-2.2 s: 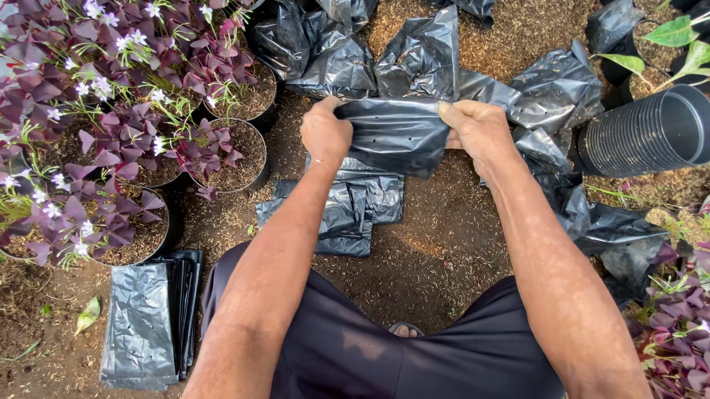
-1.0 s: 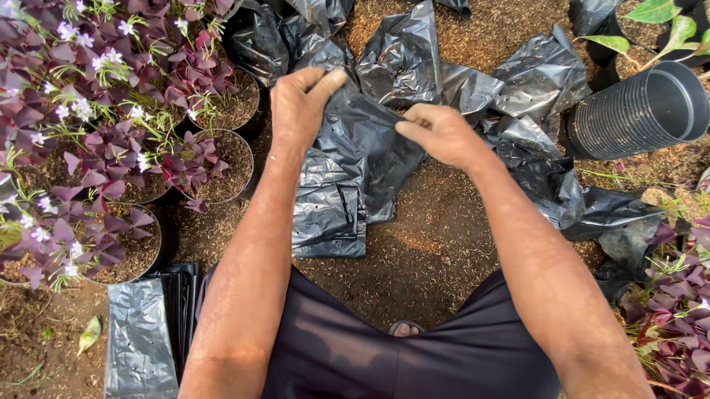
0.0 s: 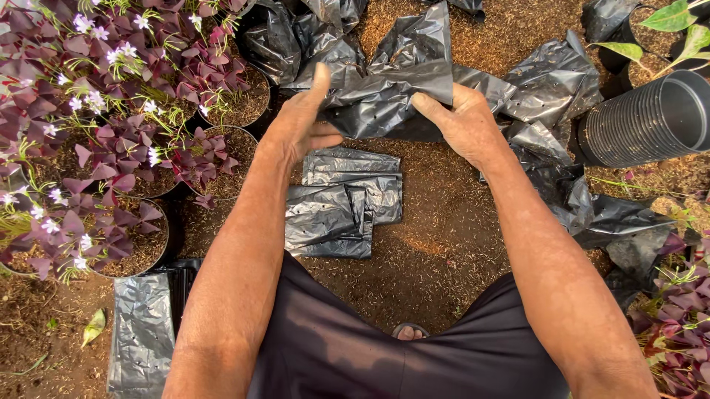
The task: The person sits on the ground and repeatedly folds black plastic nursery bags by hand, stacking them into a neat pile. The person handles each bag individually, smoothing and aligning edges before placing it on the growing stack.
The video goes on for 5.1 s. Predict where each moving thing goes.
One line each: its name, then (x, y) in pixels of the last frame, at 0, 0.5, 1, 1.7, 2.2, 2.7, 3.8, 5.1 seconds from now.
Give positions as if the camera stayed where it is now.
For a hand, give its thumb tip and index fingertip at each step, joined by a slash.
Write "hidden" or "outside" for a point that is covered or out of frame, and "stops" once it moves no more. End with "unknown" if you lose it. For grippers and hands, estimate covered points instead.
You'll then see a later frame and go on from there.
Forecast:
black plastic nursery bag: (386, 105) (385, 127) (398, 113) (400, 118) (382, 143) (380, 129) (367, 122) (346, 116)
left hand: (323, 79)/(329, 102) (334, 119)/(333, 106) (328, 117)/(331, 109) (339, 113)/(337, 95) (371, 97)/(368, 90) (364, 78)/(353, 84) (317, 46)/(307, 59) (308, 41)/(288, 60)
right hand: (414, 102)/(413, 90) (413, 111)/(427, 125) (427, 109)/(424, 110) (445, 104)/(442, 109) (391, 152)/(405, 130) (393, 146)/(415, 74) (416, 126)/(418, 122) (396, 133)/(400, 135)

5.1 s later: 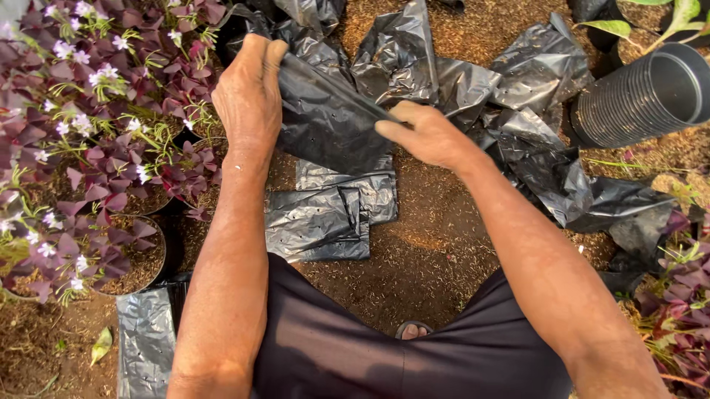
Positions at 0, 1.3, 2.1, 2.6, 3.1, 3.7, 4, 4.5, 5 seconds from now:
black plastic nursery bag: (328, 116) (379, 141) (346, 97) (351, 119) (337, 115) (366, 134) (365, 123) (351, 117) (362, 124)
left hand: (281, 44)/(263, 65) (376, 104)/(365, 97) (271, 65)/(287, 84) (303, 98)/(301, 93) (314, 84)/(307, 78) (327, 99)/(330, 84) (332, 92)/(334, 79) (298, 75)/(292, 72) (308, 108)/(293, 84)
right hand: (380, 130)/(386, 131) (360, 148)/(375, 84) (396, 99)/(394, 80) (392, 132)/(372, 122) (367, 128)/(376, 95) (364, 108)/(375, 104) (375, 111)/(381, 100) (373, 118)/(384, 94) (403, 108)/(405, 99)

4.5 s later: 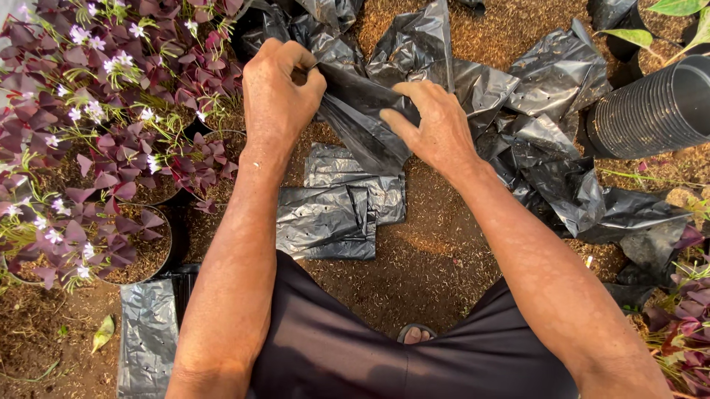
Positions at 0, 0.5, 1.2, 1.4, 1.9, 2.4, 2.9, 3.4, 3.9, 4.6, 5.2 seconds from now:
black plastic nursery bag: (364, 116) (375, 123) (357, 118) (354, 118) (341, 105) (315, 211) (306, 215) stops
black plastic nursery bag: (483, 91) (483, 91) (483, 91) (483, 91) (483, 91) (483, 91) (483, 91) (465, 117) (469, 189) (411, 75) (408, 66)
left hand: (312, 72)/(306, 69) (321, 106)/(307, 81) (330, 72)/(319, 69) (333, 69)/(323, 68) (291, 72)/(269, 77) (226, 72)/(215, 87) (288, 71)/(268, 96) (339, 151)/(307, 140) (421, 146)/(368, 111) (384, 121)/(380, 117) (337, 99)/(343, 86)
right hand: (386, 117)/(398, 93) (417, 108)/(419, 99) (406, 120)/(399, 103) (368, 119)/(376, 112) (410, 84)/(404, 96) (354, 166)/(361, 170) (396, 154)/(399, 152) (463, 106)/(484, 86) (465, 77)/(480, 105) (476, 49)/(450, 67) (459, 77)/(452, 91)

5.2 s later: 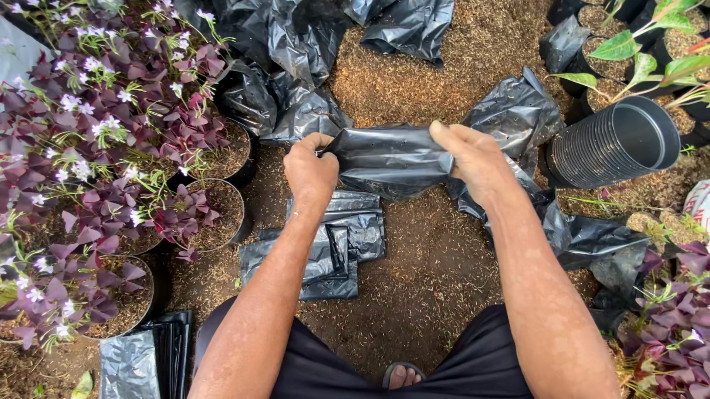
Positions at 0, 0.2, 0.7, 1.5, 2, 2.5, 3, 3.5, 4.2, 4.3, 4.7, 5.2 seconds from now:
black plastic nursery bag: (390, 161) (395, 168) (448, 149) (437, 142) (417, 156) (396, 167) (331, 138) (418, 169) (379, 176) (383, 168) (386, 176) (395, 189)
left hand: (325, 153)/(330, 141) (326, 159)/(334, 146) (353, 147)/(349, 139) (328, 118)/(318, 112) (333, 114)/(322, 114) (310, 104)/(295, 104) (259, 133)/(250, 144) (351, 156)/(321, 134) (324, 171)/(322, 169) (316, 170)/(318, 166) (306, 157)/(319, 148) (364, 175)/(360, 168)
right hand: (436, 136)/(431, 147) (432, 138)/(433, 144) (464, 123)/(468, 117) (436, 134)/(430, 135) (435, 125)/(464, 97) (403, 157)/(401, 155) (398, 165)/(392, 147) (394, 148)/(390, 148) (405, 152)/(401, 150) (417, 151)/(422, 157) (414, 157)/(415, 159) (365, 196)/(365, 147)

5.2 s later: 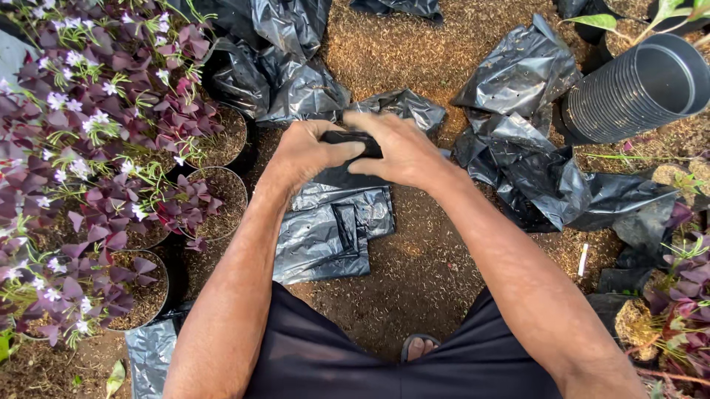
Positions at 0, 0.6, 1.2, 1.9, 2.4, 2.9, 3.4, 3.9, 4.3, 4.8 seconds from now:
black plastic nursery bag: (349, 155) (344, 135) (312, 155) (303, 225) (300, 258) stops
black plastic nursery bag: (408, 111) (408, 111) (408, 111) (408, 111) (380, 119) (370, 118) (382, 144) (371, 121) (383, 137) (391, 139)
left hand: (353, 148)/(349, 142) (280, 84)/(272, 91) (242, 80)/(230, 104) (244, 75)/(245, 97) (307, 97)/(291, 121) (373, 107)/(326, 81) (330, 124)/(324, 118) (333, 118)/(330, 120) (318, 128)/(317, 112) (315, 129)/(318, 109)
right hand: (356, 170)/(352, 118) (407, 106)/(402, 110) (389, 111)/(393, 118) (344, 190)/(354, 188) (412, 102)/(413, 105) (420, 64)/(411, 58) (424, 80)/(410, 73) (448, 60)/(404, 72) (429, 108)/(416, 124) (429, 87)/(452, 109)

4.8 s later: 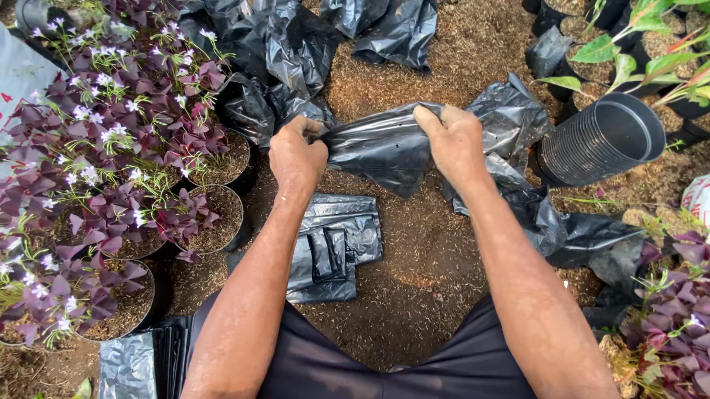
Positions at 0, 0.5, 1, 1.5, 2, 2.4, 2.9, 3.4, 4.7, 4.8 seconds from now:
black plastic nursery bag: (379, 147) (361, 127) (371, 137) (360, 170) (334, 158) (342, 148) (353, 153) (345, 144) (315, 116) (329, 114)
left hand: (313, 146)/(317, 130) (300, 134)/(313, 123) (311, 128)/(313, 130) (338, 127)/(329, 129) (307, 96)/(292, 123) (318, 98)/(299, 120) (332, 114)/(318, 121) (283, 98)/(273, 100) (228, 109)/(240, 126) (234, 113)/(244, 131)
right hand: (415, 115)/(435, 135) (399, 135)/(414, 137) (427, 103)/(416, 114) (409, 115)/(430, 89) (378, 149)/(378, 148) (350, 148)/(362, 118) (358, 135)/(359, 132) (377, 152)/(376, 156) (396, 120)/(394, 115) (369, 142)/(372, 122)

